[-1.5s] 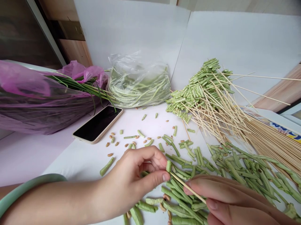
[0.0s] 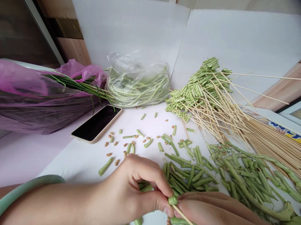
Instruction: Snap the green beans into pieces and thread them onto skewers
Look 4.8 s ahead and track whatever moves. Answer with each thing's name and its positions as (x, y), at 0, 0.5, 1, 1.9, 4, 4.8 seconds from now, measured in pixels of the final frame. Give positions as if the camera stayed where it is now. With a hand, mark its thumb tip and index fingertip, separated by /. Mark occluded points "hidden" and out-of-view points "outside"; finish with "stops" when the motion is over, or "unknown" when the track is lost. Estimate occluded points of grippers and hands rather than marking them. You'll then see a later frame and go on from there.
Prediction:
bamboo skewer: hidden hidden hidden (232, 175) (239, 147) (261, 130)
green bean piece: (173, 201) (174, 205) (176, 191) (178, 174) (200, 176) (211, 187)
left hand: (179, 210)/(177, 212) (184, 215)/(176, 217) (175, 196)/(172, 186) (158, 183)/(170, 172) (169, 200)/(183, 191) outside

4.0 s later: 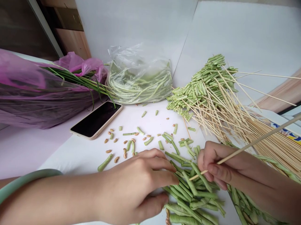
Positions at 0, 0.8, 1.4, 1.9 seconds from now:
bamboo skewer: (245, 148) (270, 132) (288, 128) (285, 148)
green bean piece: (201, 176) (213, 188) (219, 186) (216, 187)
left hand: (169, 199)/(183, 191) outside outside/(205, 199) outside/(203, 196)
right hand: (207, 165)/(213, 180) (215, 172)/(224, 183) (222, 169)/(231, 180) (217, 175)/(227, 187)

